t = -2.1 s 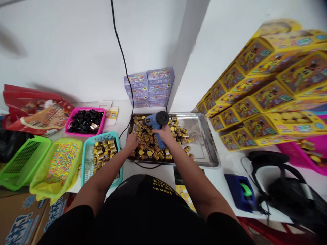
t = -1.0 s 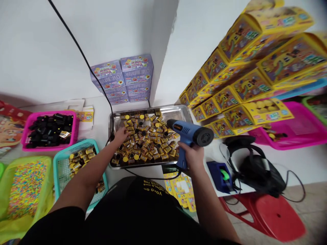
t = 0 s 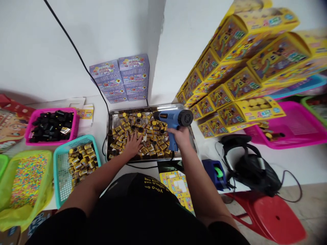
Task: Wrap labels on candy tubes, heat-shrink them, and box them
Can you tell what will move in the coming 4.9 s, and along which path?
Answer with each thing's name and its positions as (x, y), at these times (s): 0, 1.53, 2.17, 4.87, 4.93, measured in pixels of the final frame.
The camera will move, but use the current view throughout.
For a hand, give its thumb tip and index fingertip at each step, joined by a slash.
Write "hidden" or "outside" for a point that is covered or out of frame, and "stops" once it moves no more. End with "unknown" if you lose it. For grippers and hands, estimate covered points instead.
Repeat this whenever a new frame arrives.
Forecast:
blue heat gun: (173, 119) (207, 160) (180, 157) hidden (142, 128)
pile of yellow-labelled candy tubes: (139, 135) (138, 135) (136, 131) (134, 138) (133, 138)
left hand: (142, 145)/(142, 136) (171, 156)/(177, 154) (146, 141)/(147, 143) (130, 150)/(126, 145) (130, 149)/(128, 145)
right hand: (168, 127)/(171, 126) (192, 165)/(196, 164) (174, 170)/(176, 165) unknown

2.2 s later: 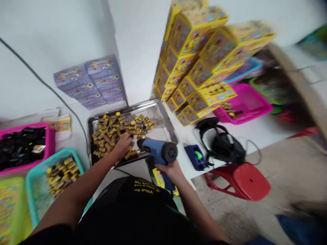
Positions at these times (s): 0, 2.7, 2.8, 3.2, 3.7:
blue heat gun: (158, 150) hidden (118, 131) (139, 132) (134, 119)
pile of yellow-labelled candy tubes: (118, 135) (116, 142) (116, 142) (119, 141) (120, 139)
left hand: (128, 143)/(130, 143) (114, 155)/(110, 150) (114, 154)/(112, 150) (105, 147)/(100, 143) (105, 139)/(106, 138)

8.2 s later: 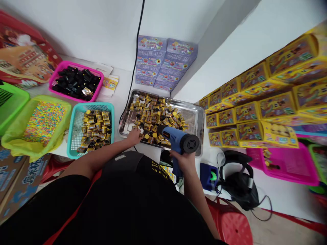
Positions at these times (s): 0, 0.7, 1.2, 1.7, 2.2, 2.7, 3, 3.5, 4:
blue heat gun: (178, 140) (183, 146) (194, 148) (201, 144) (204, 150) (206, 153) (194, 146) (176, 127) (177, 127)
left hand: (142, 137)/(140, 134) (147, 138)/(147, 134) (153, 142)/(156, 137) (152, 127)/(155, 124) (163, 142)/(167, 143) (165, 144)/(165, 145) (154, 144)/(152, 143) (136, 128)/(132, 126) (133, 135)/(136, 132)
right hand: (171, 150)/(175, 147) (174, 154)/(179, 153) (183, 154)/(186, 154) (190, 150)/(193, 149) (192, 155)/(195, 156) (193, 158)/(198, 158) (184, 153)/(188, 152) (168, 137)/(171, 134) (169, 136)/(173, 134)

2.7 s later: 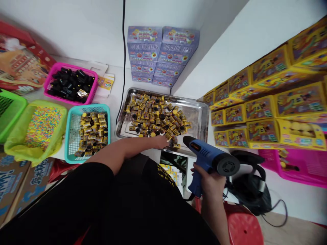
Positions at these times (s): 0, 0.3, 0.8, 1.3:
blue heat gun: (207, 158) (193, 151) (173, 130) (175, 129)
pile of yellow-labelled candy tubes: (156, 118) (155, 117) (150, 116) (149, 117)
left hand: (165, 146)/(165, 146) (153, 146)/(151, 144) (133, 129)/(130, 127) (131, 136)/(134, 133)
right hand: (193, 163)/(199, 162) (183, 159)/(187, 157) (165, 141)/(169, 137) (166, 140)/(171, 137)

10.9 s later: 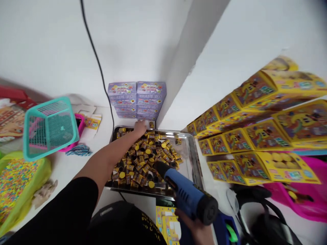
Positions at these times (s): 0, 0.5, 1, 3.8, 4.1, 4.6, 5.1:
blue heat gun: (186, 194) (195, 193) (203, 191) hidden (202, 208) (212, 211) (199, 219)
pile of yellow-labelled candy tubes: (143, 158) (143, 158) (142, 159) (146, 165) (147, 168) (140, 175) (140, 175)
left hand: (147, 126)/(146, 122) (155, 125)/(154, 123) (150, 136)/(150, 135) (147, 176)/(148, 176) (139, 179)/(138, 182) (116, 183)/(117, 181) (112, 185)/(113, 178)

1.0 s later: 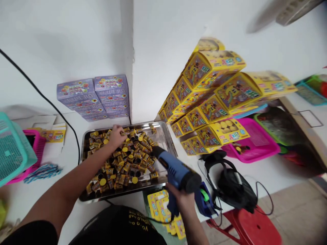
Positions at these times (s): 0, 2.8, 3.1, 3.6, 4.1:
blue heat gun: (176, 171) hidden (177, 186) (184, 186) (176, 198)
pile of yellow-labelled candy tubes: (123, 159) (118, 167) (117, 171) (106, 182) (106, 182)
left hand: (124, 134)/(123, 133) (126, 176)/(128, 175) (119, 182)/(119, 184) (95, 195)/(96, 192) (92, 198)/(94, 190)

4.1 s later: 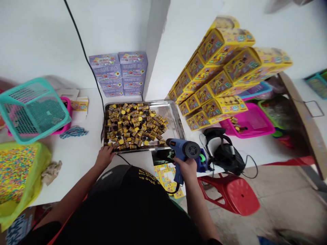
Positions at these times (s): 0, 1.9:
blue heat gun: (182, 149) (132, 132)
right hand: (174, 157)/(176, 158) (130, 146)/(133, 133)

